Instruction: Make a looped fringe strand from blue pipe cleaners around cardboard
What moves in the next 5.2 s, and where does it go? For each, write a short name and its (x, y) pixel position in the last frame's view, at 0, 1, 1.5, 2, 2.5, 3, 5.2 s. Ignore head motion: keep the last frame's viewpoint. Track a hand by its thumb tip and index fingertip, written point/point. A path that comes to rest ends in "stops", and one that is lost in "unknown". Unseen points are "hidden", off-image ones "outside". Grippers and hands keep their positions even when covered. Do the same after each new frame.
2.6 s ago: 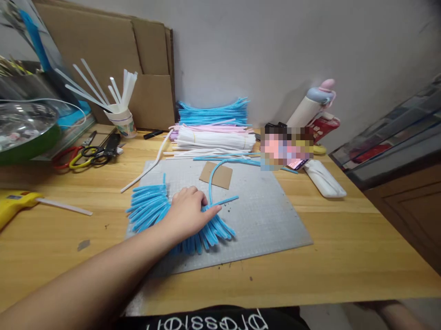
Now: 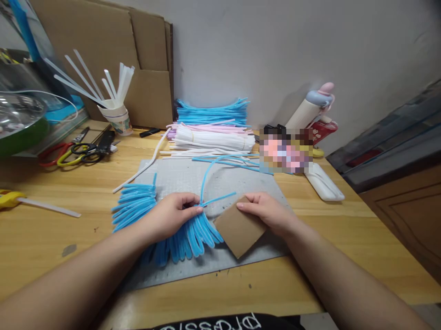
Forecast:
blue looped pipe cleaner fringe: (160, 231) (155, 229) (151, 228) (156, 222) (156, 220) (156, 218) (157, 238)
small brown cardboard piece: (240, 227) (223, 224) (214, 227) (218, 193) (213, 183) (215, 182) (227, 257)
left hand: (204, 210)/(201, 215) (202, 212)/(194, 219) (203, 207)/(200, 214) (198, 193)/(195, 198) (193, 186)/(189, 189) (192, 184)/(189, 187) (198, 227)/(199, 230)
right hand: (235, 203)/(235, 209) (242, 187)/(234, 182) (214, 206)/(217, 211) (209, 219)/(211, 223) (210, 213)/(216, 217) (210, 210)/(216, 213) unknown

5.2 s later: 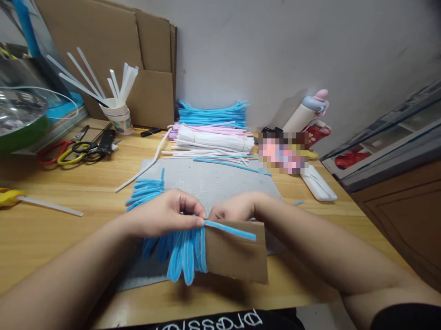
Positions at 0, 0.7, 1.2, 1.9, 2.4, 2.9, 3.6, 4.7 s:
blue looped pipe cleaner fringe: (165, 235) (157, 218) (158, 219) (160, 212) (159, 212) (164, 233) (157, 218) (150, 213)
small brown cardboard piece: (234, 250) (219, 197) (220, 188) (209, 177) (212, 178) (230, 244) (210, 215) (221, 198)
left hand: (205, 224)/(205, 227) (199, 196)/(194, 203) (199, 193)/(197, 198) (188, 177)/(184, 182) (189, 179)/(185, 180) (203, 218)/(199, 221) (199, 197)/(194, 201) (208, 210)/(213, 212)

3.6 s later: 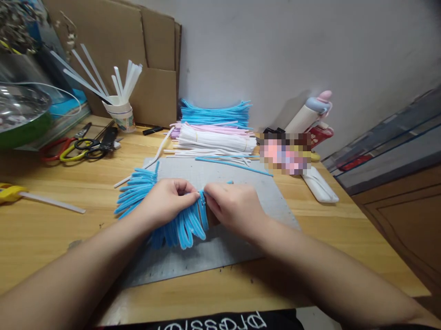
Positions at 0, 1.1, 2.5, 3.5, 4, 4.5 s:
blue looped pipe cleaner fringe: (160, 216) (152, 211) (154, 213) (155, 211) stops
small brown cardboard piece: (214, 214) (222, 196) stops
blue pipe cleaner: (234, 164) (234, 164) (272, 233) (268, 239) (267, 246) (265, 242)
left hand: (202, 197)/(196, 200) (210, 209)/(215, 211) (223, 222)/(225, 226) (225, 223)/(226, 232) (224, 210)/(218, 223) (221, 210)/(220, 211)
right hand: (208, 195)/(211, 200) (214, 220)/(207, 219) (231, 202)/(224, 201) (227, 208)/(224, 204) (226, 212)/(223, 215) (224, 207)/(224, 212)

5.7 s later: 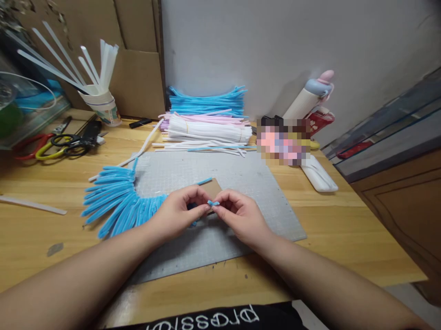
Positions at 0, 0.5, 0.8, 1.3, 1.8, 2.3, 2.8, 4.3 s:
left hand: (211, 208)/(209, 206) (210, 207)/(208, 209) (207, 207)/(209, 214) (208, 208)/(209, 214) (205, 206)/(208, 208) (210, 212)/(221, 207) (210, 211)/(213, 214) (208, 216)/(209, 221)
right hand: (213, 207)/(215, 206) (211, 204)/(214, 208) (212, 201)/(217, 209) (208, 210)/(215, 206) (212, 206)/(214, 210) (212, 210)/(220, 213) (215, 212)/(223, 215) (220, 207)/(221, 221)

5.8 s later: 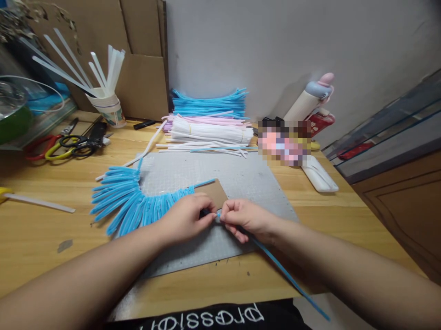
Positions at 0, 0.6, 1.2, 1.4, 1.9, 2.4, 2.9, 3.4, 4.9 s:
blue pipe cleaner: (273, 258) (269, 216) (257, 221) (257, 219) (252, 195) (255, 204) (255, 211) (239, 243) (183, 271)
blue pipe cleaner: (225, 150) (225, 150) (227, 151) (239, 135) (298, 257) (307, 247) (273, 223) (262, 233) (254, 220)
left hand: (214, 215)/(214, 217) (212, 215)/(213, 219) (212, 216)/(215, 217) (212, 216)/(215, 217) (214, 209)/(213, 212) (214, 209)/(213, 213) (217, 211)/(218, 210) (206, 183)/(208, 182) (210, 187)/(205, 183)
right hand: (217, 219)/(224, 219) (224, 219)/(233, 225) (212, 150)/(210, 151) (227, 137)/(221, 138) (279, 201)/(264, 189) (269, 195)/(254, 196) (272, 168)/(257, 171) (231, 187)/(219, 188) (206, 186)/(211, 187)

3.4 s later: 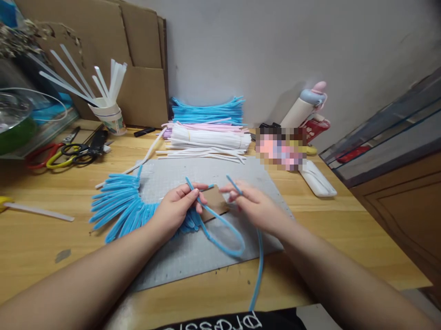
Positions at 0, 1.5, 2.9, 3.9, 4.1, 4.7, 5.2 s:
blue pipe cleaner: (238, 251) (182, 281) (181, 280) (186, 275) stops
blue pipe cleaner: (260, 240) (252, 227) (251, 228) (248, 231) (250, 229) (256, 227) (265, 242)
left hand: (204, 190)/(207, 189) (209, 195)/(203, 190) (208, 199)/(200, 196) (201, 205)/(204, 208) (203, 204)/(211, 198) (208, 210)/(211, 209) (209, 214)/(212, 215)
right hand: (230, 194)/(218, 195) (205, 194)/(209, 194) (204, 198)/(206, 201) (202, 202)/(211, 205) (206, 205)/(213, 206) (212, 209)/(219, 209) (215, 214)/(218, 218)

